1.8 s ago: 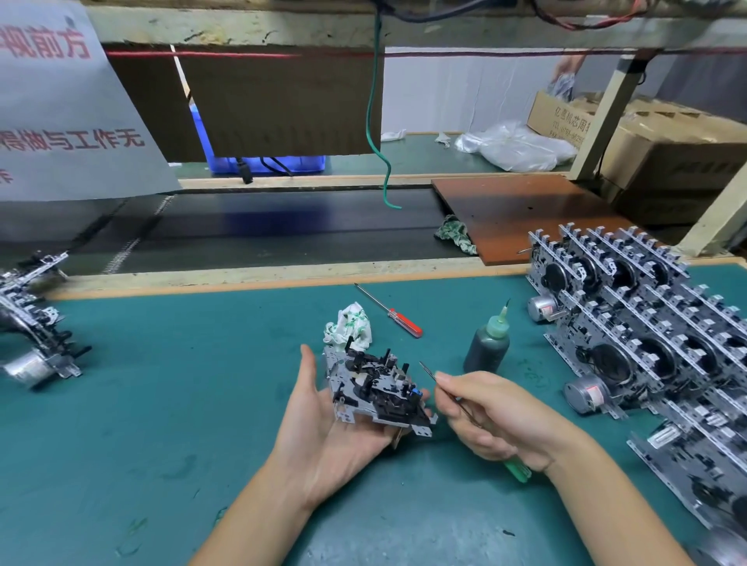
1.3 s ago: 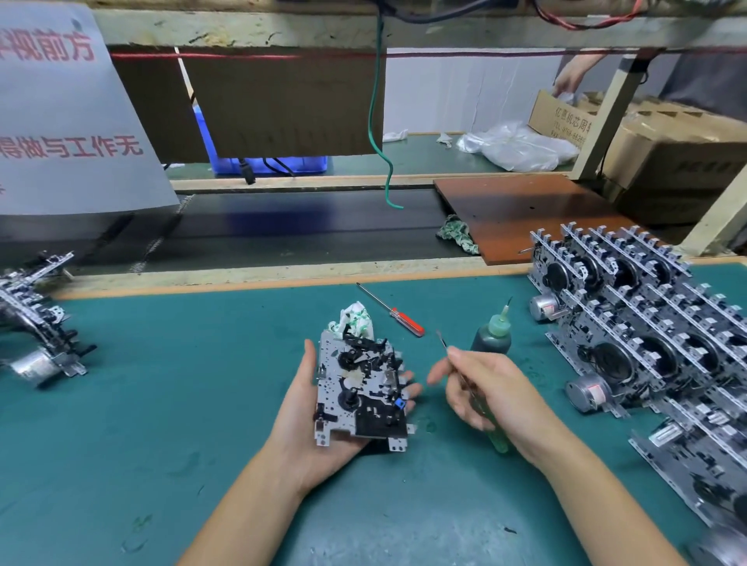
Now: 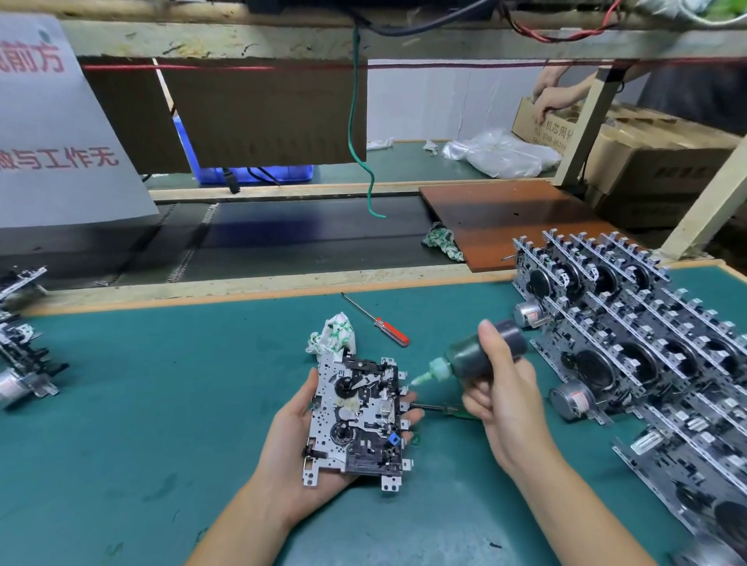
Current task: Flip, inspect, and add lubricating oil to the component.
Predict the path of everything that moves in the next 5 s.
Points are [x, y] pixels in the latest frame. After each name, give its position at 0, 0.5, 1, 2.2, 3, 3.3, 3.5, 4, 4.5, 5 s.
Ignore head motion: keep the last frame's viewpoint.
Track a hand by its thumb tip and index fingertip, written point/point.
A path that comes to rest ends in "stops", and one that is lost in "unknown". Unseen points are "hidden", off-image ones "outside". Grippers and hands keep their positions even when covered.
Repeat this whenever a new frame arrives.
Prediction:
metal cassette mechanism with motor: [357, 420] [357, 418] [358, 420] [344, 392] [388, 461] [393, 443] stops
dark oil bottle with green nozzle: [479, 354] [466, 357] stops
left hand: [328, 368]/[391, 385] [328, 367]/[392, 387] [328, 368]/[392, 388] [274, 348]/[360, 355] [315, 349]/[381, 433] [381, 510]/[328, 477] [391, 536]/[333, 497] [375, 542]/[313, 514] [384, 517]/[314, 515] [384, 551]/[321, 520]
right hand: [481, 324]/[486, 361] [464, 334]/[481, 368] [459, 332]/[485, 371] [434, 368]/[459, 319] [423, 516]/[443, 447] [424, 497]/[463, 477] [426, 496]/[473, 486] [419, 500]/[472, 493] [419, 508]/[472, 497] [413, 503]/[470, 494]

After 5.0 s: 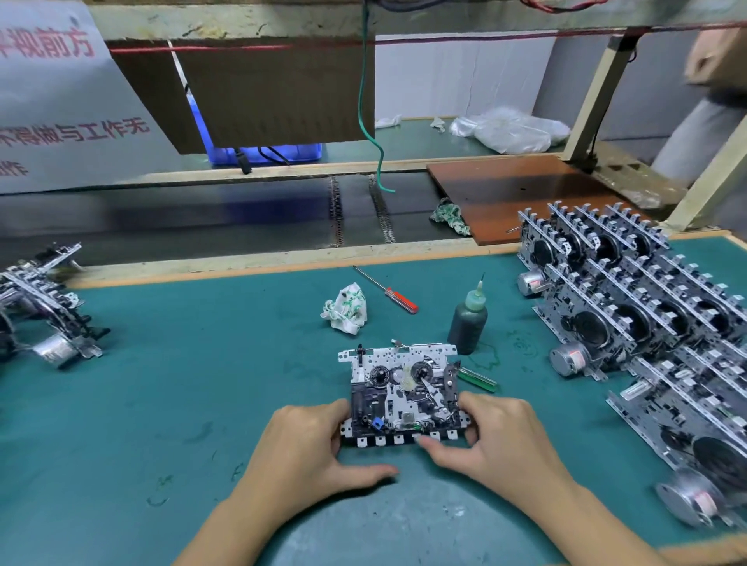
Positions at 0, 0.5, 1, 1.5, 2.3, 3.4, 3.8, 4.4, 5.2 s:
metal cassette mechanism with motor: [403, 394] [399, 391] [396, 395] [402, 389] [405, 406] [388, 346] stops
left hand: [397, 480]/[342, 455] [392, 461]/[329, 441] [394, 456]/[324, 448] [398, 478]/[333, 439] [339, 398]/[344, 445] [385, 312]/[384, 314] stops
right hand: [422, 442]/[473, 436] [426, 440]/[468, 437] [422, 442]/[469, 437] [422, 439]/[472, 432] [442, 362]/[471, 428] [384, 347]/[393, 320] [387, 355]/[388, 322] [388, 353]/[391, 322] [395, 357]/[409, 336]

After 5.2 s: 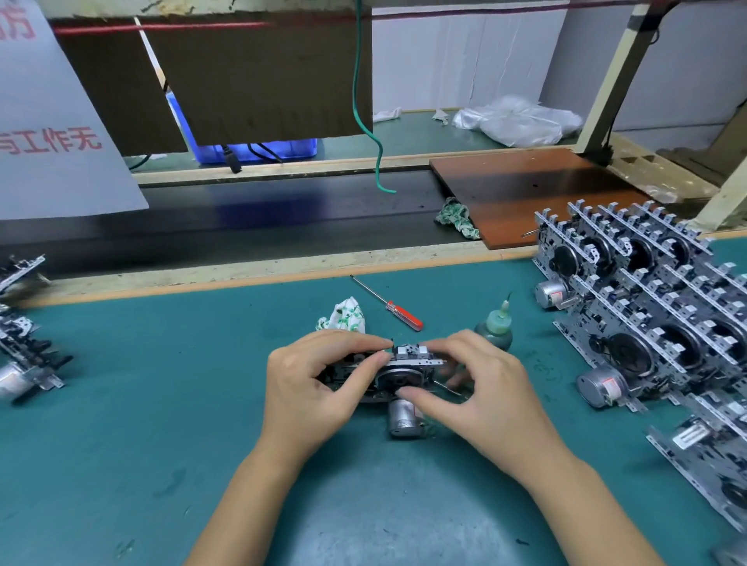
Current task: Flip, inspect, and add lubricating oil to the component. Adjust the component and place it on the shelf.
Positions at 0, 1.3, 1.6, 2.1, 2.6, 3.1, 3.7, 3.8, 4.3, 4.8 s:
metal cassette mechanism with motor: [385, 379] [391, 389] [389, 385] [386, 387] [378, 395] [645, 368] outside outside outside outside
left hand: [383, 347]/[386, 346] [389, 355]/[394, 359] [385, 353]/[389, 350] [384, 350]/[388, 353] [380, 374]/[378, 364] [671, 302]/[633, 289] outside outside outside [450, 379]/[458, 359]
right hand: [398, 391]/[414, 363] [399, 397]/[401, 362] [399, 393]/[407, 356] [403, 404]/[413, 376] [374, 364]/[397, 349] [688, 315]/[724, 316] outside outside outside [461, 383]/[474, 390]

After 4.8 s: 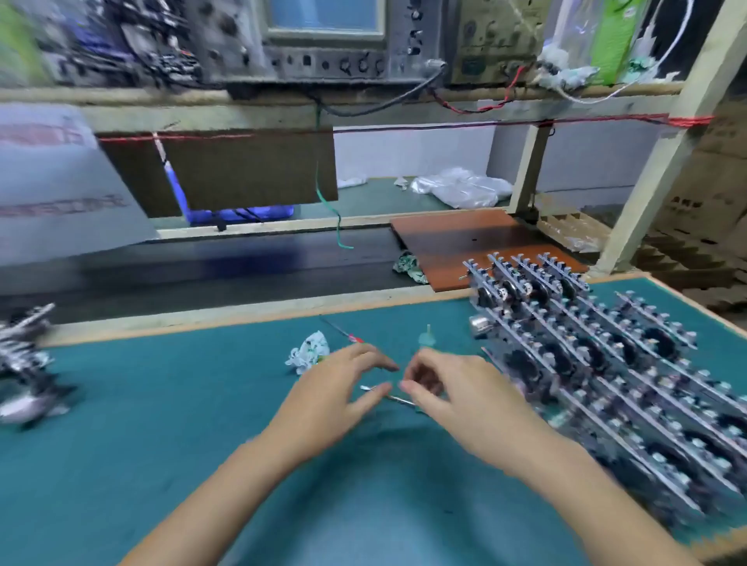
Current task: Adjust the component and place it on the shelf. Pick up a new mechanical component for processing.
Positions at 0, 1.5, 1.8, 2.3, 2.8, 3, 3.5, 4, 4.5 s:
metal cassette mechanism with motor: hidden [298, 385] [377, 437] [378, 442] [376, 443] [377, 443] [371, 449] [357, 388] [313, 387]
left hand: [393, 382]/[400, 368] [286, 416]/[280, 374] [376, 509]/[366, 431] [362, 510]/[350, 395] [372, 506]/[356, 397] [373, 504]/[357, 400] [369, 526]/[354, 399] [330, 414]/[315, 354] [285, 339]/[354, 350]
right hand: [395, 379]/[405, 384] [332, 352]/[315, 361] [431, 385]/[420, 412] [419, 405]/[416, 433] [416, 410]/[410, 431] [418, 405]/[412, 422] [380, 519]/[366, 378] [360, 447]/[348, 379] [331, 393]/[334, 408]

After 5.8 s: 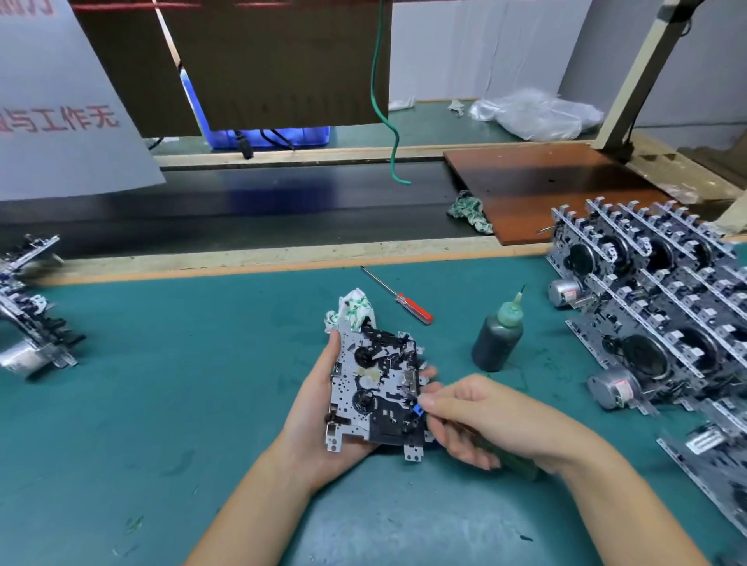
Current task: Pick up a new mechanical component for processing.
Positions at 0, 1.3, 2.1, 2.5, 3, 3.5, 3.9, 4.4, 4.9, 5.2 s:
metal cassette mechanism with motor: [375, 392] [373, 369] [366, 366] [362, 375] [378, 383] stops
dark oil bottle with green nozzle: [497, 338] [497, 338] [497, 338] [497, 338] [488, 325] [501, 315] [514, 323] [501, 330] [496, 331] [495, 331]
green-handled screwdriver: [484, 443] [495, 412] [476, 413] stops
left hand: [343, 330]/[415, 358] [306, 318]/[408, 353] [291, 324]/[387, 335] [325, 325]/[392, 331] [344, 328]/[412, 348] stops
right hand: [411, 395]/[438, 440] [436, 359]/[458, 411] [427, 357]/[431, 415] [487, 316]/[542, 290] [476, 314]/[486, 312] [491, 313]/[492, 305] [518, 296]/[505, 329] [492, 301]/[515, 337] [486, 303]/[506, 338] [487, 301]/[506, 338]

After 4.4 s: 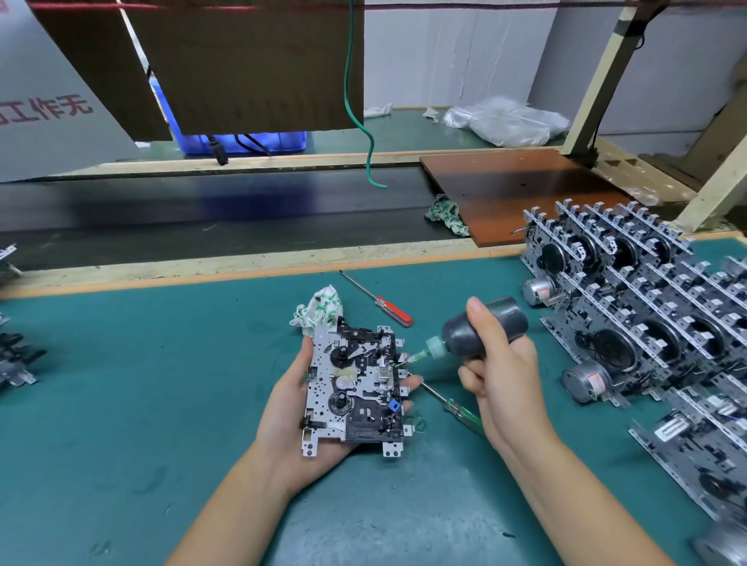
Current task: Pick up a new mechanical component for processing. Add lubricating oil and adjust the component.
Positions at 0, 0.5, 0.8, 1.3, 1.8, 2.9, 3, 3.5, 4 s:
metal cassette mechanism with motor: [356, 389] [355, 388] [355, 388] [353, 382] [353, 382] [352, 427] [355, 436] [386, 414] [387, 416]
dark oil bottle with green nozzle: [479, 329] [473, 330] [473, 330] [470, 308] [457, 325] stops
left hand: [321, 332]/[389, 349] [320, 334]/[390, 349] [321, 333]/[391, 350] [297, 326]/[385, 344] [296, 322]/[386, 344] [343, 346]/[383, 377] [350, 346]/[380, 369] [365, 454]/[299, 457] [382, 472]/[309, 490]
right hand: [468, 301]/[492, 336] [463, 303]/[483, 337] [463, 301]/[483, 336] [450, 309]/[480, 302] [421, 343]/[470, 289] [442, 411]/[410, 383] [427, 449]/[423, 404] [414, 462]/[462, 446] [419, 473]/[470, 457]

